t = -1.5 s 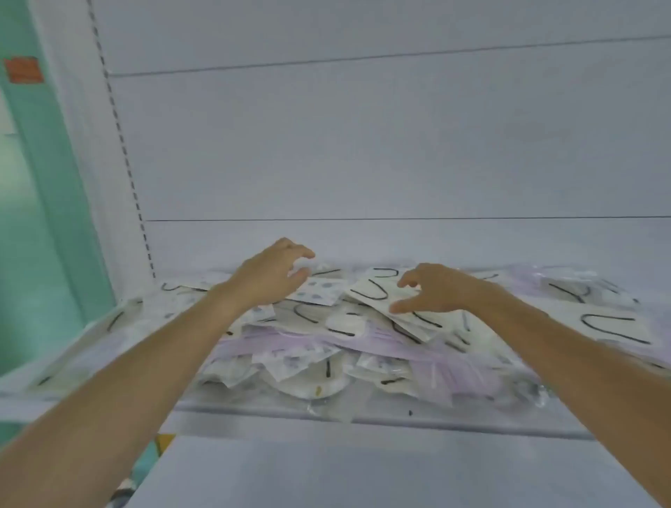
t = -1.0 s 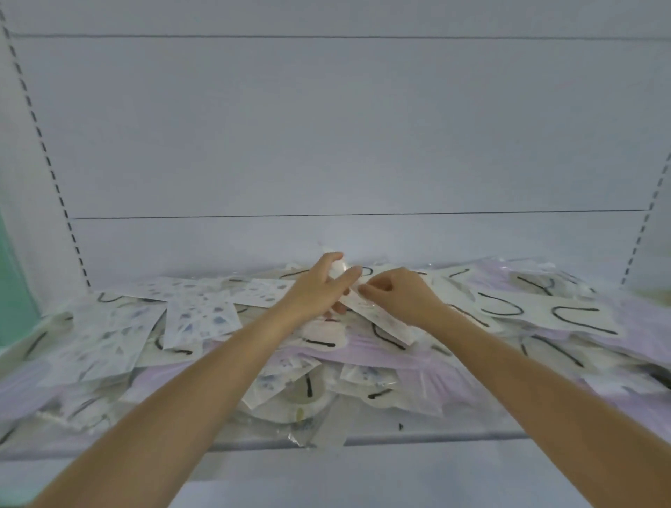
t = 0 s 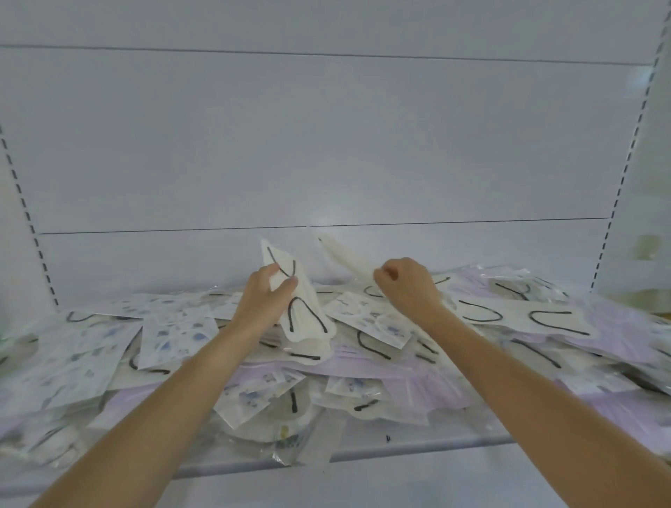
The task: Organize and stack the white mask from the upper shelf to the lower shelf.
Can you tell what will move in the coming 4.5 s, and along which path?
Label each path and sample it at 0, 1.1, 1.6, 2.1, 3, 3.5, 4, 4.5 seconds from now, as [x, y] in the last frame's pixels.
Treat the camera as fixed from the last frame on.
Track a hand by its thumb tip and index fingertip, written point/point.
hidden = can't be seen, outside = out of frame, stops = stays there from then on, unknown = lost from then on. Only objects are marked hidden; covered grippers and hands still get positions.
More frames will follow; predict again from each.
stack of white masks with black ear loops: [298, 296] [396, 301] [337, 298] [363, 292] [353, 316] [375, 313] [360, 314] [364, 324]
left hand: [295, 274]/[281, 259] [407, 267]/[385, 274] [313, 301]/[319, 273] [353, 295]/[356, 298] [339, 315]/[335, 288] [359, 273]/[367, 289] [326, 311]/[337, 283] [356, 329]/[341, 299]
right hand: [380, 270]/[388, 289] [420, 262]/[420, 270] [425, 321]/[425, 320] [368, 300]/[356, 308] [431, 306]/[430, 316] [396, 314]/[381, 313] [428, 354]/[431, 335] [454, 309]/[429, 293]

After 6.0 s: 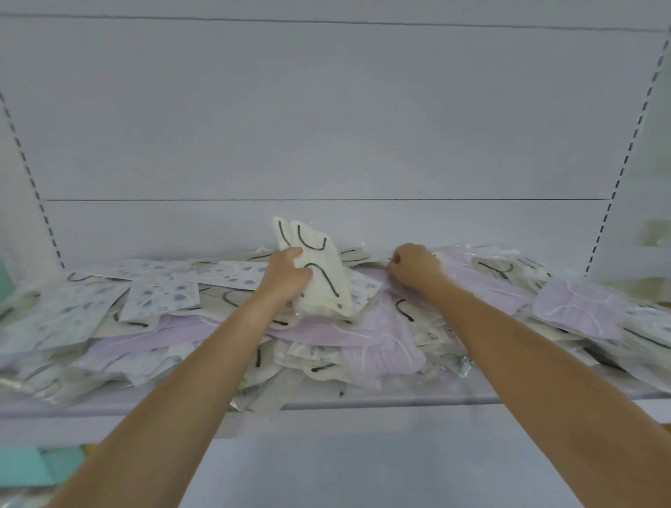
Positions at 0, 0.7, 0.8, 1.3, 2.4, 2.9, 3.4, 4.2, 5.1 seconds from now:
stack of white masks with black ear loops: [317, 268] [314, 257] [304, 253] [211, 258] outside [116, 478] [120, 468] stops
left hand: [308, 267]/[299, 245] [305, 217]/[325, 238] [302, 225]/[322, 242] [200, 266]/[214, 257] outside [76, 506]/[84, 477] [88, 479]/[91, 459] outside [63, 326]/[46, 301]
right hand: [395, 264]/[397, 270] [306, 236]/[303, 243] [288, 245]/[279, 253] [236, 257]/[199, 212] outside [122, 490]/[154, 459] [121, 490]/[153, 452] outside [122, 327]/[163, 289]

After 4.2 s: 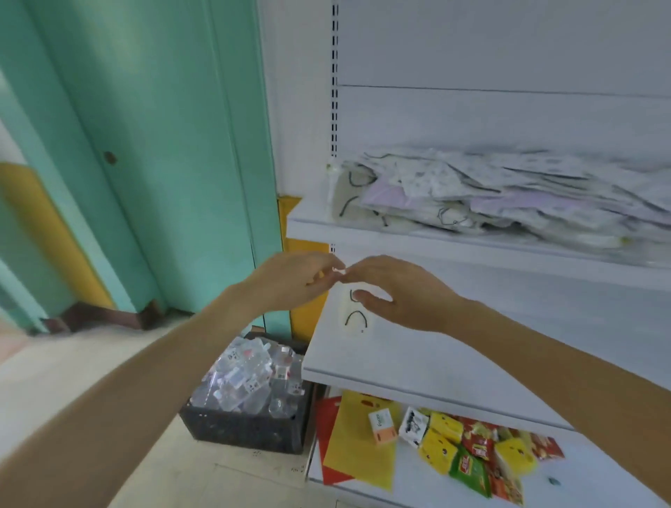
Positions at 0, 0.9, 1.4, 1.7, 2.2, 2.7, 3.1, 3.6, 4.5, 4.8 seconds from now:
stack of white masks with blue pattern: [395, 185] [395, 185] [415, 172] [413, 178] [422, 177] [362, 168] [375, 159] [501, 156] [542, 159] [496, 175]
left hand: [341, 269]/[346, 261] [430, 184]/[401, 166] [456, 134]/[446, 153] [438, 164]/[432, 126] [455, 138]/[454, 146] [370, 161]/[365, 130] [388, 127]/[374, 121] [504, 145]/[499, 107] [552, 164]/[556, 135] [492, 189]/[499, 141]
right hand: [354, 291]/[338, 279] [484, 189]/[495, 165] [477, 162]/[465, 167] [538, 169]/[545, 142] [523, 134]/[523, 147] [439, 165]/[443, 148] [467, 114]/[466, 125] [584, 165]/[590, 146] [571, 171]/[556, 172] [535, 182]/[554, 142]

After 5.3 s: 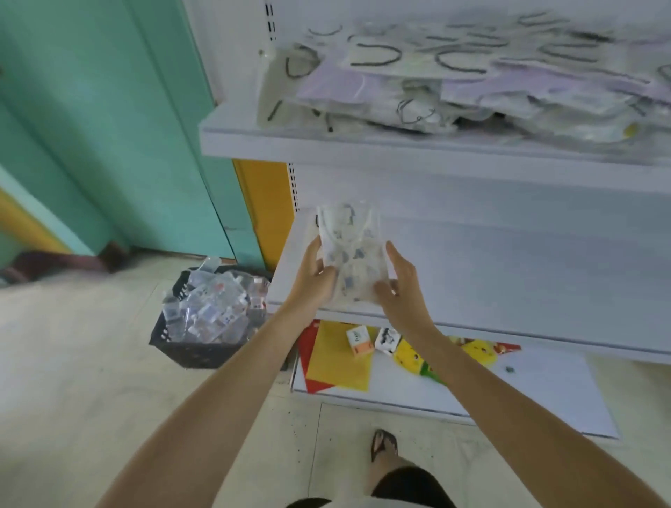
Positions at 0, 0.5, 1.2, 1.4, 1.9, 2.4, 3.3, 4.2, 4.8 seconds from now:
stack of white masks with blue pattern: [352, 255] [380, 249] [363, 237] stops
stack of gray masks with black ear loops: hidden hidden hidden hidden hidden hidden [414, 34] [450, 34] [434, 48]
left hand: [333, 269]/[330, 234] [355, 257]/[351, 239] [341, 256]/[341, 240] [342, 258]/[344, 238] [314, 215]/[322, 197] [377, 68]/[383, 49] outside [447, 1]/[446, 34] [413, 48]/[420, 23]
right hand: [381, 280]/[385, 240] [394, 267]/[398, 250] [385, 251]/[391, 236] [389, 254]/[392, 234] [371, 191]/[346, 179] [508, 72]/[489, 58] [459, 49]/[434, 49] outside/[472, 16] outside/[522, 11]

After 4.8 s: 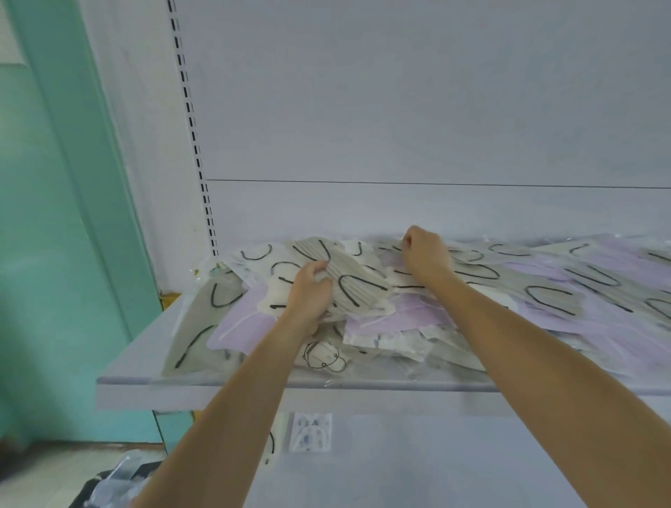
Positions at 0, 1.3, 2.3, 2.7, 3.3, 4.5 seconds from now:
stack of gray masks with black ear loops: [341, 278] [164, 284] [147, 333] [160, 324] [156, 326] [337, 245]
left hand: [323, 280]/[327, 259] [139, 306]/[139, 267] [137, 346]/[145, 315] [138, 331]/[148, 310] [139, 335]/[149, 313] [323, 270]/[327, 231]
right hand: [412, 240]/[408, 245] [175, 362]/[194, 329] [156, 324]/[173, 350] [254, 285]/[250, 286] [213, 270]/[216, 271] [401, 268]/[402, 239]

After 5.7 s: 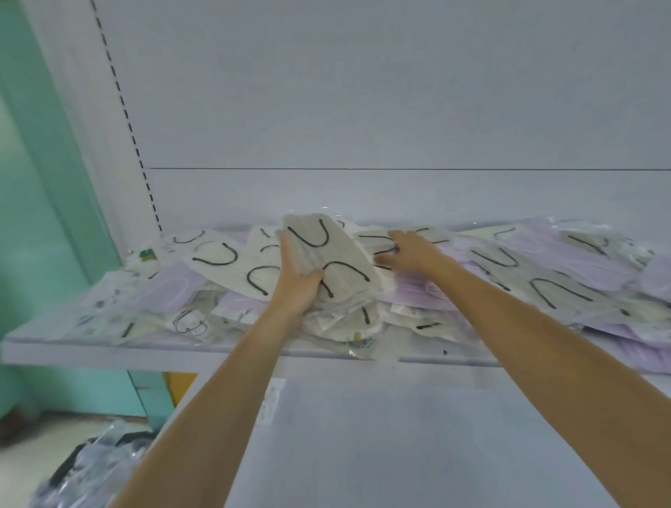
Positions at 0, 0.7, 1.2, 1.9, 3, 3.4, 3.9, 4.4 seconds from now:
stack of gray masks with black ear loops: [328, 262] [333, 256] [378, 238] [432, 249] [206, 476] [291, 418] [298, 405] [276, 411]
left hand: [319, 271]/[286, 230] [319, 262]/[321, 239] [368, 240]/[370, 226] [431, 232]/[442, 235] [181, 484]/[189, 444] [260, 436]/[265, 420] [263, 443]/[267, 418] [243, 465]/[251, 433]
right hand: [377, 256]/[389, 237] [399, 264]/[398, 266] [407, 259]/[400, 254] [455, 246]/[452, 256] outside/[246, 463] [305, 446]/[305, 428] [305, 417]/[314, 410] [289, 457]/[301, 421]

